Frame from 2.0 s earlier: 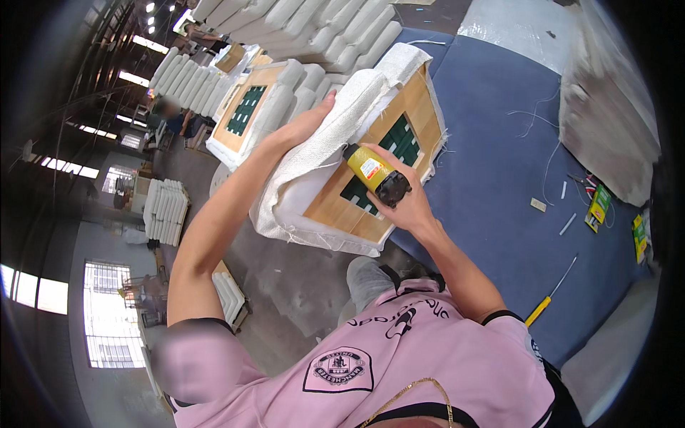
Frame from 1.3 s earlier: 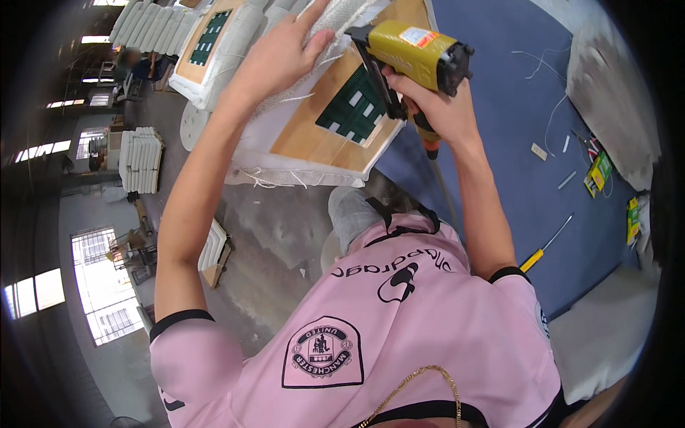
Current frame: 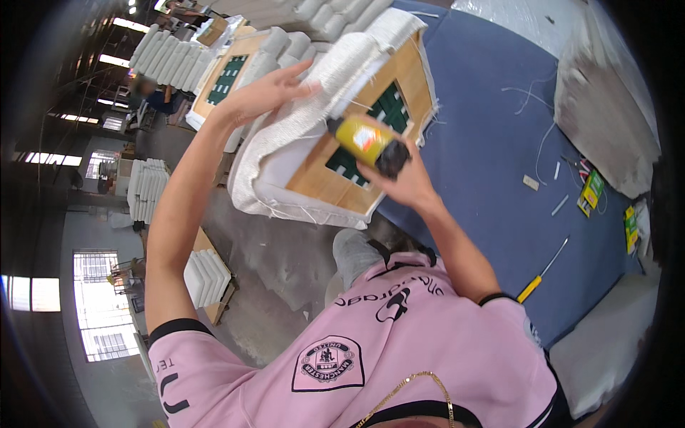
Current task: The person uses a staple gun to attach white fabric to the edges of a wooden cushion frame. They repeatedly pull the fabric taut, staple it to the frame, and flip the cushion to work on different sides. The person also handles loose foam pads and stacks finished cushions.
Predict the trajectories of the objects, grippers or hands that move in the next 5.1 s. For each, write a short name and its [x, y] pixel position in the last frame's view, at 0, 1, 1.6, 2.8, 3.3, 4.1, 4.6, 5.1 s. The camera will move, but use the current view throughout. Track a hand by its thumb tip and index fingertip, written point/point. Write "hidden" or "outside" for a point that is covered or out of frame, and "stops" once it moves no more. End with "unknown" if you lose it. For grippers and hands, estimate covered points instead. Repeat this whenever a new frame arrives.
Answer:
yellow and black staple gun: [369, 148] [388, 134] [364, 140] [333, 187] [339, 164] [318, 215] [326, 198] [325, 186]
white notched seat cushion: [337, 126] [326, 150] [338, 143] [331, 142] [335, 151] [335, 147] [333, 152] [340, 146]
left hand: [316, 88]/[308, 59] [316, 109]/[315, 74] [321, 125]/[319, 69] [300, 125]/[294, 91] [295, 147]/[298, 93] [270, 119]/[283, 115] [286, 152]/[282, 111] [283, 163]/[283, 110]
right hand: [362, 168]/[358, 120] [361, 155]/[364, 134] [348, 167]/[349, 140] [321, 207]/[318, 163] [328, 190]/[333, 149] [313, 231]/[308, 188] [318, 224]/[316, 185] [313, 210]/[312, 166]

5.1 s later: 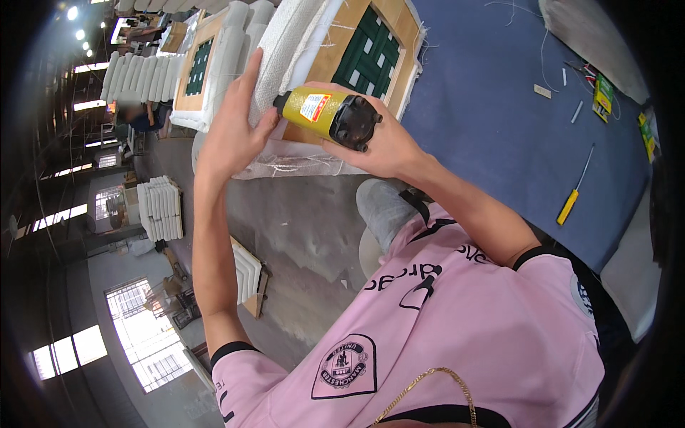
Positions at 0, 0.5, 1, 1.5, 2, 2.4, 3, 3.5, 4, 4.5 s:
yellow and black staple gun: [326, 116] [324, 125] [338, 113] [330, 119] [462, 82] [543, 135] stops
white notched seat cushion: [332, 73] [333, 64] [333, 62] [335, 70] [324, 76] [449, 79] [432, 92] [390, 94] stops
left hand: [273, 109]/[258, 51] [282, 122]/[261, 50] [265, 89]/[255, 68] [269, 124]/[258, 74] [280, 153]/[270, 133] [481, 130]/[480, 112] [342, 141]/[351, 144] [339, 127]/[319, 125] [334, 129]/[316, 127] [330, 112]/[312, 111]
right hand: [319, 144]/[305, 96] [323, 154]/[300, 100] [331, 140]/[313, 94] [311, 143]/[304, 124] [452, 93]/[451, 82] [560, 78]/[537, 69] [506, 111]/[506, 85] [457, 121]/[480, 99] [464, 114]/[478, 103] [481, 149]/[482, 140]

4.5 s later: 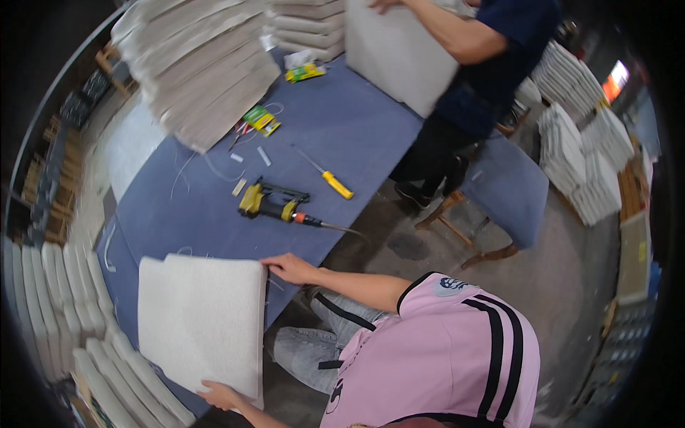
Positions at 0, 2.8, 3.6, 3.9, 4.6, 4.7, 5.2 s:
white notched seat cushion: [203, 323] [207, 328] [252, 336] [268, 340] stops
right hand: [271, 268]/[265, 264] [291, 239]/[288, 239] [300, 275]/[295, 256] [305, 283]/[299, 253] [236, 265]/[241, 251] [234, 266]/[233, 252] [235, 283]/[223, 273]

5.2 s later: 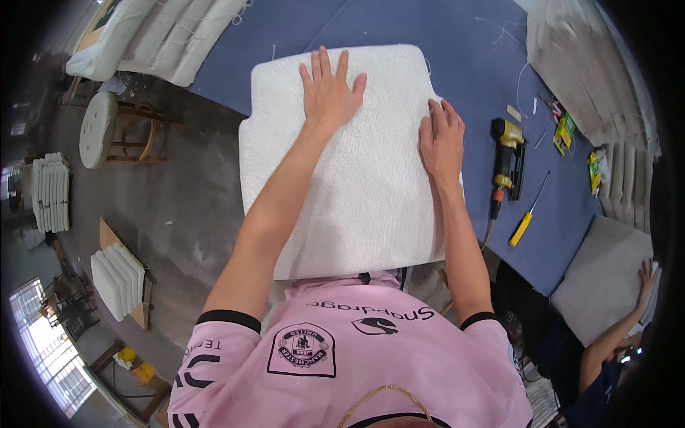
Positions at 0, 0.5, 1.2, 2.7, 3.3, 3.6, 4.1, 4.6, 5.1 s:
white notched seat cushion: [348, 163] [350, 151] [342, 153] [345, 155] [346, 148] [347, 151] [346, 137] [335, 117] hidden
left hand: [363, 77]/[342, 51] [351, 70]/[335, 51] [119, 91]/[115, 104] [258, 130]/[245, 116] [258, 126]/[242, 120] [256, 129]/[242, 126] [254, 156]/[257, 162] [218, 153]/[211, 161] [27, 165]/[25, 151]
right hand: [427, 121]/[434, 102] [439, 116]/[440, 104] [446, 119]/[443, 111] [442, 125]/[440, 119] [445, 124]/[442, 119] [443, 128]/[441, 120] [456, 143]/[451, 143] [458, 135]/[433, 140] [216, 4]/outside

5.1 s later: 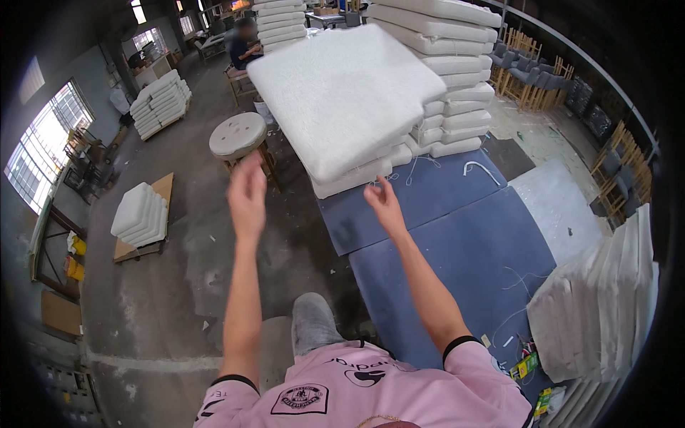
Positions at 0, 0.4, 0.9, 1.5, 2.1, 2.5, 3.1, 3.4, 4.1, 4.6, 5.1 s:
white notched seat cushion: [345, 94] [343, 109] [349, 92] [334, 103] [344, 101] stops
left hand: [257, 176]/[255, 162] [278, 202]/[265, 191] [303, 97]/[285, 97] [281, 147]/[275, 145] [327, 306]/[326, 299] [355, 341]/[355, 337] [363, 345]/[363, 343] [365, 340]/[365, 337] [369, 334]/[366, 329] [364, 335]/[364, 331] [359, 339]/[359, 335]
right hand: [370, 197]/[376, 184] [421, 298]/[430, 287] [419, 304]/[427, 293] [416, 303]/[424, 291] [478, 376]/[479, 373] [437, 416]/outside [439, 415]/outside [437, 420]/outside [439, 418]/outside [437, 418]/outside [439, 422]/outside

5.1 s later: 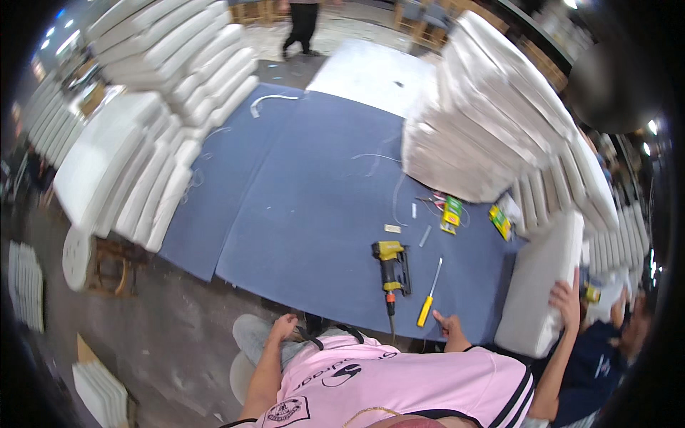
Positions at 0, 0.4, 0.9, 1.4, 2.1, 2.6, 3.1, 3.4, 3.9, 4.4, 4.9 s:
cushion with loose white fabric: [519, 77] [519, 77] [519, 70] [514, 59] [516, 104] [501, 105] [499, 98] [492, 107] [512, 106] [429, 96] [286, 197]
left hand: [298, 320]/[295, 316] [292, 307]/[291, 305] [289, 312]/[286, 308] [289, 308]/[287, 306] [275, 313]/[274, 310] [278, 314]/[278, 310] [278, 320]/[276, 315] [279, 316]/[277, 312] [251, 299]/[248, 293] [238, 335]/[238, 333] [258, 345]/[257, 345]
right hand: [432, 311]/[444, 323] [451, 254]/[458, 256] [514, 85]/[510, 52] [513, 72]/[506, 52] [469, 108]/[489, 91] [493, 121]/[503, 141] [495, 126]/[487, 120] [484, 180]/[474, 168] [525, 204]/[515, 190] [477, 208]/[460, 192] [326, 254]/[323, 258]

